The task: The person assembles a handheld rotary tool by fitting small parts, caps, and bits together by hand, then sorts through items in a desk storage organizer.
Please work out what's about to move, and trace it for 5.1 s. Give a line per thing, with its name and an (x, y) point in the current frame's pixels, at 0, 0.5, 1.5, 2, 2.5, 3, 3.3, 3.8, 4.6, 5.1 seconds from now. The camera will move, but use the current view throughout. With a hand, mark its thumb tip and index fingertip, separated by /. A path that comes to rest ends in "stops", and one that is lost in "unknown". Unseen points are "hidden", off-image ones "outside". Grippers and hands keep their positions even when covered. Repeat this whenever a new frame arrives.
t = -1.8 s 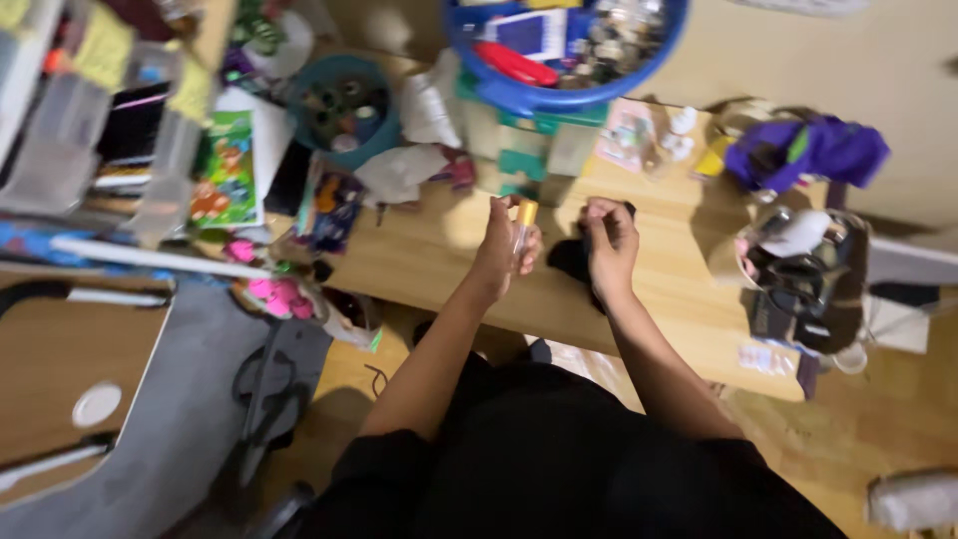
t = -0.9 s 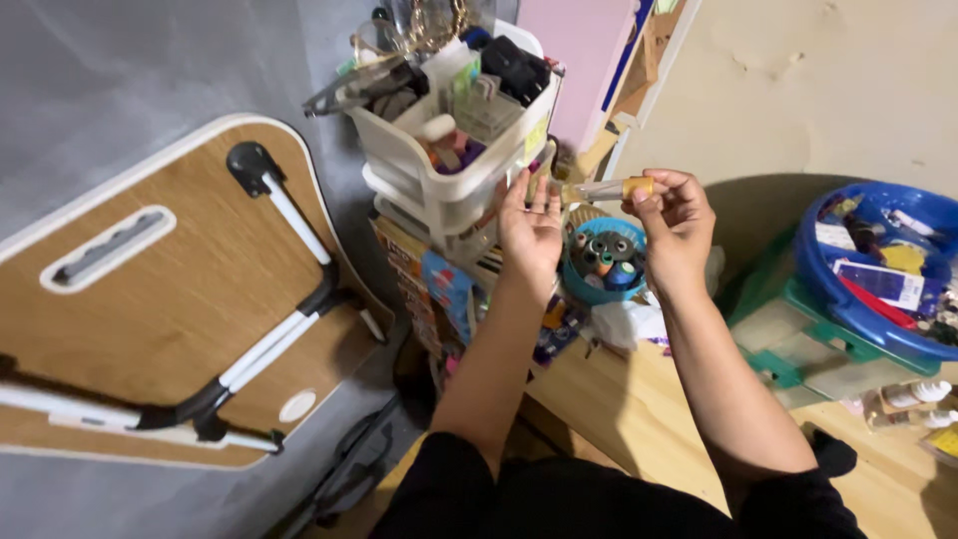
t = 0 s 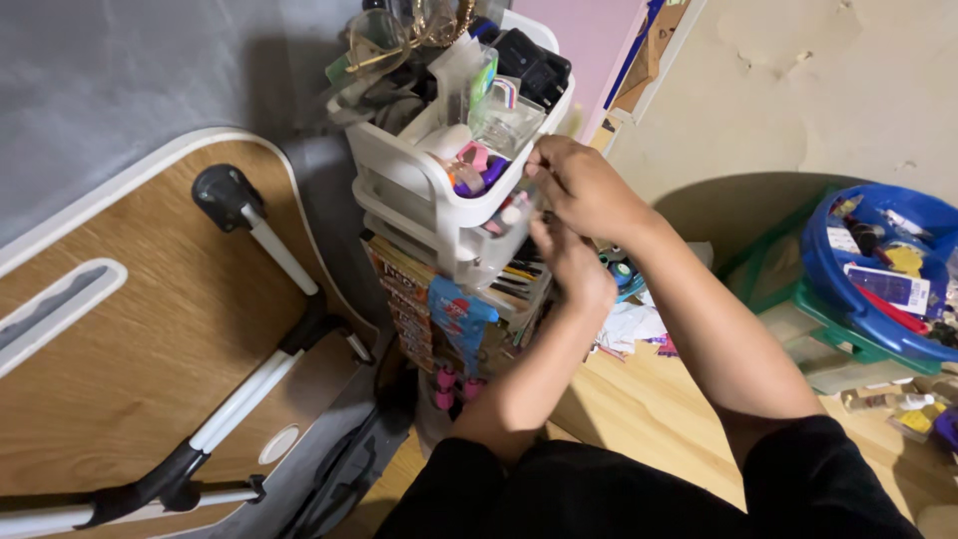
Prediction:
clear tube with gold cap: (601, 145) (583, 133) (572, 164) (546, 180) (537, 178) hidden hidden hidden hidden hidden
translucent drawer with colorful stationery: (512, 214) (527, 206) (532, 210) (538, 212) (538, 204) (509, 197) (495, 208) stops
left hand: (564, 214)/(544, 195) (596, 255)/(565, 229) (567, 260)/(569, 247) (574, 263)/(577, 257) (553, 248)/(563, 249) (505, 220)/(535, 211) (555, 229)/(572, 244) (766, 393)/(765, 401) (826, 450)/(829, 457) (798, 443)/(802, 448)
right hand: (537, 174)/(532, 167) (577, 141)/(589, 104) (583, 170)/(591, 138) (563, 198)/(568, 173) (581, 191)/(583, 174) (545, 220)/(532, 180) (622, 234)/(619, 208) (801, 433)/(795, 427) (956, 412)/(948, 416) (775, 396)/(786, 398)

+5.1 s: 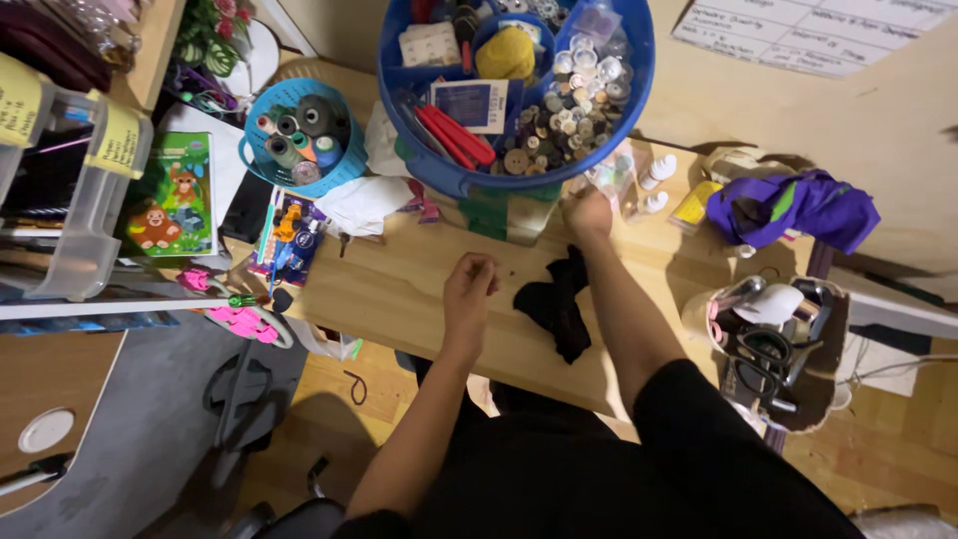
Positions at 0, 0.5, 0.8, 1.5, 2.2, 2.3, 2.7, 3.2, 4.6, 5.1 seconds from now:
translucent drawer with pens and pencils: (78, 192) (78, 192) (78, 192) (78, 192) (78, 192) (78, 192) (78, 192) (96, 177) (102, 156) (103, 151)
yellow ruler: hidden hidden (615, 217) (603, 271) (220, 161) (167, 143) (43, 171) (8, 154) stops
left hand: (489, 264)/(496, 267) (479, 260)/(483, 261) (563, 257)/(566, 255) (571, 279)/(560, 313) (119, 267)/(97, 255) (77, 277)/(54, 267) (18, 263)/outside (30, 252)/outside outside outside
right hand: (564, 200)/(581, 196) (564, 196)/(563, 195) (616, 255)/(607, 264) (635, 239)/(625, 237) (289, 136)/(284, 127) (231, 111)/(225, 104) (63, 150)/(59, 143) (60, 184)/(79, 167) (104, 238)/(47, 231) (60, 222)/(36, 224)

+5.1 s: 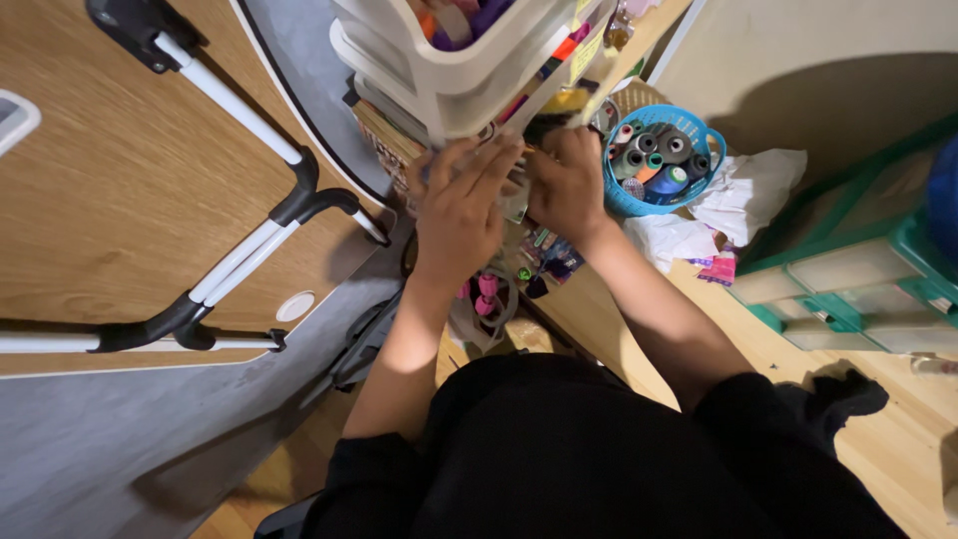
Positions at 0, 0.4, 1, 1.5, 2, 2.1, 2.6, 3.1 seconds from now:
translucent drawer with pens and pencils: (557, 120) (558, 120) (528, 107) (507, 141) stops
small green-capped tube: (524, 275) (524, 275) (524, 275) (548, 269) (573, 262) (578, 260) (682, 258) (681, 278)
bunch of pens: (559, 220) (559, 220) (559, 220) (559, 220) (559, 220) (559, 220) (578, 202) (574, 193)
left hand: (488, 194)/(516, 146) (486, 203)/(512, 138) (482, 198)/(508, 140) (555, 278)/(555, 240) (564, 273)/(560, 249) (581, 271)/(579, 243) (561, 225)/(560, 217) (563, 226)/(551, 219)
right hand: (539, 172)/(530, 166) (539, 160)/(543, 164) (501, 133)/(539, 106) (610, 224)/(617, 210) (566, 294)/(573, 261) (568, 285)/(574, 259) (656, 271)/(661, 270) (653, 284)/(657, 288)

